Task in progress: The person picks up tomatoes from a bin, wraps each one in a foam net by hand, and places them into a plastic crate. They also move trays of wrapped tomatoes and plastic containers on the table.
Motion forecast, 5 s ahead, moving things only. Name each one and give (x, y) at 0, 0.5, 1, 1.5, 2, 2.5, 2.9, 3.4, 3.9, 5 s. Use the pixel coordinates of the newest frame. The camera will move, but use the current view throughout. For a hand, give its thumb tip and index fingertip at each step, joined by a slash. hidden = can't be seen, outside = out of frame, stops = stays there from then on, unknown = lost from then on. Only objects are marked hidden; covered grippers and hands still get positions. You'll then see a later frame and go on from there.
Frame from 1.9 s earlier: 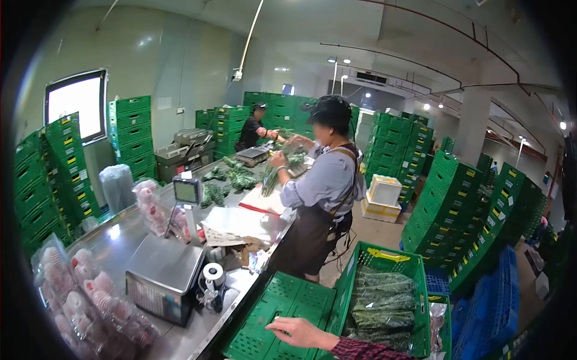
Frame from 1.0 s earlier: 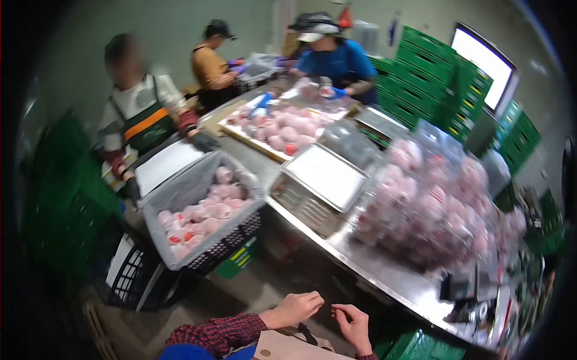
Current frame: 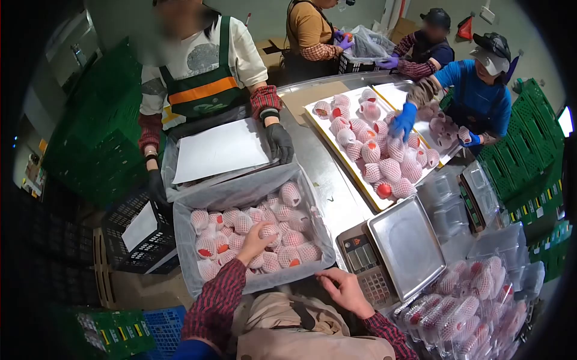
red tomato: (270, 234) (256, 230) (220, 230) (256, 234) (238, 237) (238, 214) (393, 164) (386, 158) stops
white foam net: (270, 234) (258, 230) (221, 216) (232, 213) (230, 223) (241, 213) (393, 163) (386, 158) stops
red tomato: hidden hidden hidden hidden hidden hidden (233, 229) (249, 242) (240, 219) (251, 218)
white foam net: hidden hidden hidden hidden hidden hidden (233, 229) (249, 243) (240, 217) (225, 208)
left hand: (276, 240)/(273, 224) (261, 235)/(264, 218) (228, 248)/(235, 226) (243, 235)/(236, 236) (242, 254)/(249, 228) (247, 233)/(245, 206) (246, 235)/(244, 217) (249, 248)/(248, 233) (237, 226)/(246, 215) (228, 223)/(226, 208)
right hand: (323, 281)/(318, 273) (276, 231)/(279, 227) (266, 237)/(270, 229) (283, 224)/(255, 222) (277, 224)/(264, 227) (271, 232)/(275, 219) (389, 170)/(409, 162) (369, 172)/(375, 157) (248, 228)/(248, 208) (271, 212)/(251, 212)

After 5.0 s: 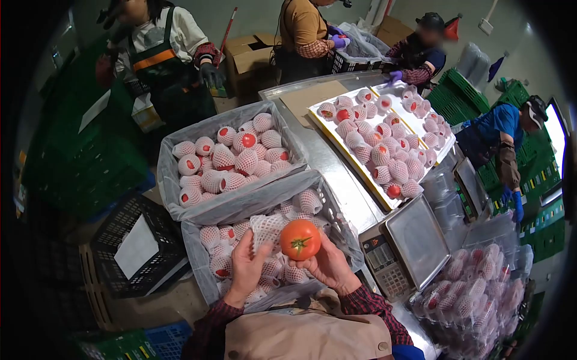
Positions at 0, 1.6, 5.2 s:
red tomato: (300, 239) (217, 257) hidden
white foam net: (267, 231) (223, 252) hidden
left hand: (273, 248)/(265, 231) (222, 266)/(207, 244) (283, 255)/(282, 245)
right hand: (321, 230)/(294, 231) (256, 267)/(246, 251) (336, 259)/(339, 240)

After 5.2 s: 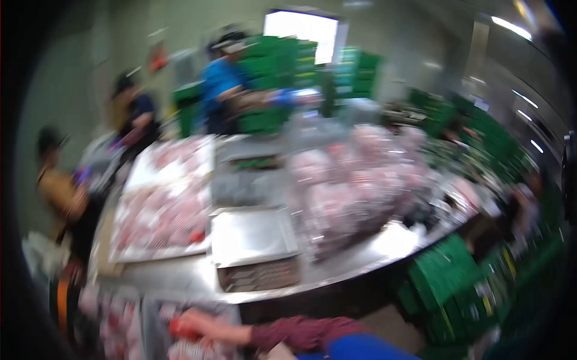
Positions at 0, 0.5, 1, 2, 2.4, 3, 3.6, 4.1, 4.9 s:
red tomato: (183, 327) (185, 357) outside outside (166, 349) (174, 219) (155, 229) stops
white foam net: (191, 350) outside outside outside (165, 345) (174, 219) (155, 229) stops
left hand: outside/(180, 357) outside outside outside (178, 353)/(153, 343) (201, 359)/(190, 356) outside/(178, 359) outside outside
right hand: (190, 335)/(179, 324) (180, 339)/(185, 359) outside/(164, 352) (179, 356)/(178, 352) (173, 333)/(169, 330) (172, 229)/(161, 212) (175, 352)/(166, 346) outside (170, 358)/(168, 355)

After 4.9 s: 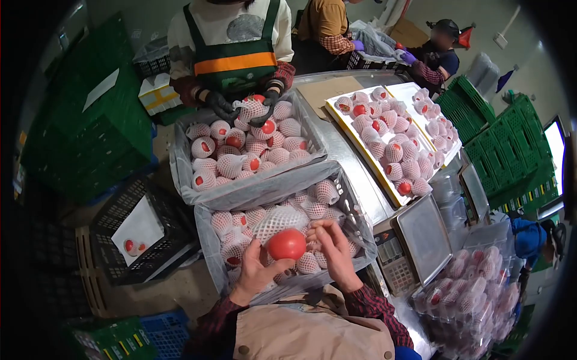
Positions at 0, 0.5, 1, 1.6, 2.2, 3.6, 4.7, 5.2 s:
red tomato: (287, 245) (317, 252) (315, 249) (310, 254) (298, 254) (394, 134) (389, 135) (389, 135)
white foam net: (281, 222) (284, 233) (287, 237) (291, 241) (302, 238) (394, 134) (389, 135) (389, 135)
red tomato: (325, 192) (325, 192) (325, 192) (325, 192) (325, 192) (325, 190) (303, 242) (337, 234)
white foam net: (325, 192) (325, 192) (325, 192) (325, 192) (325, 192) (325, 190) (322, 230) (300, 229)
left hand: (289, 261)/(281, 236) (303, 267)/(285, 245) (306, 272)/(293, 246) (306, 276)/(298, 244) (296, 272)/(292, 238) (330, 199)/(319, 179) (288, 235)/(306, 229) (309, 237)/(308, 234)
right hand: (315, 232)/(312, 225) (331, 231)/(305, 239) (336, 232)/(321, 232) (336, 239)/(326, 229) (325, 237)/(317, 237) (396, 141)/(397, 127) (334, 220)/(329, 224) (346, 241)/(341, 216)

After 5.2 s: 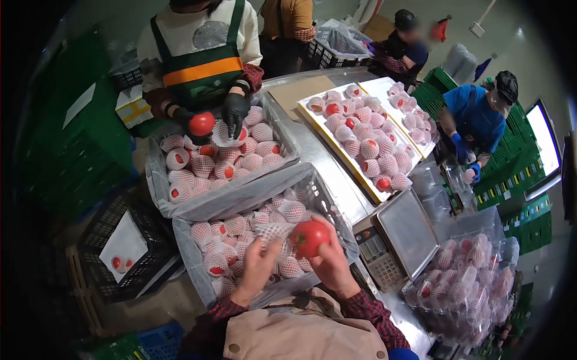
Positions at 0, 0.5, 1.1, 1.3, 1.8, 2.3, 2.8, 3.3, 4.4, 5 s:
red tomato: (310, 238) (310, 248) (308, 249) (304, 233) (385, 167) (389, 156) hidden hidden hidden hidden
white foam net: (273, 236) (281, 239) (307, 232) (310, 232) (385, 166) (389, 156) hidden hidden hidden hidden
red tomato: hidden hidden hidden hidden hidden (293, 210) (293, 210) (293, 214) (292, 247) (320, 238)
white foam net: hidden hidden hidden hidden hidden (293, 210) (293, 210) (293, 214) (306, 237) (268, 225)
left hand: (283, 243)/(282, 240) (302, 272)/(293, 245) (303, 262)/(301, 234) (300, 252)/(294, 226) (292, 233)/(287, 211) (289, 222)/(286, 208) (287, 220)/(284, 210) (303, 221)/(302, 204) (283, 250)/(290, 235) (269, 233)/(269, 237)
right hand: (319, 245)/(313, 220) (332, 232)/(308, 231) (320, 236)/(318, 232) (325, 246)/(331, 235) (373, 169)/(377, 165) (383, 149)/(391, 145) (332, 210)/(331, 202) (321, 257)/(319, 251) (318, 228)/(313, 229) (338, 225)/(311, 227)

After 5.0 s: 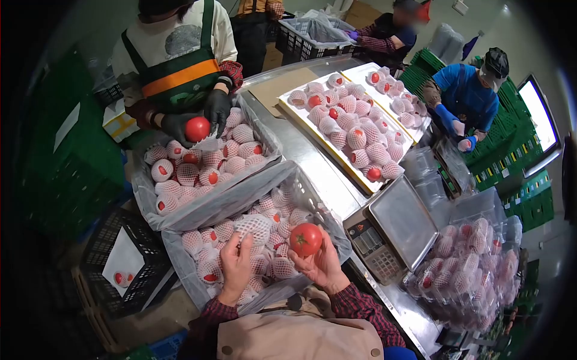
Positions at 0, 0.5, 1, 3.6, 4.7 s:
red tomato: (306, 239) (301, 245) (290, 254) hidden hidden
white foam net: (252, 230) (278, 234) (285, 237) hidden hidden
left hand: (251, 240)/(252, 243) (287, 258)/(283, 245) (283, 263)/(280, 229) unknown
right hand: (322, 226)/(293, 230) (315, 228)/(284, 247) (304, 237)/(289, 235) unknown

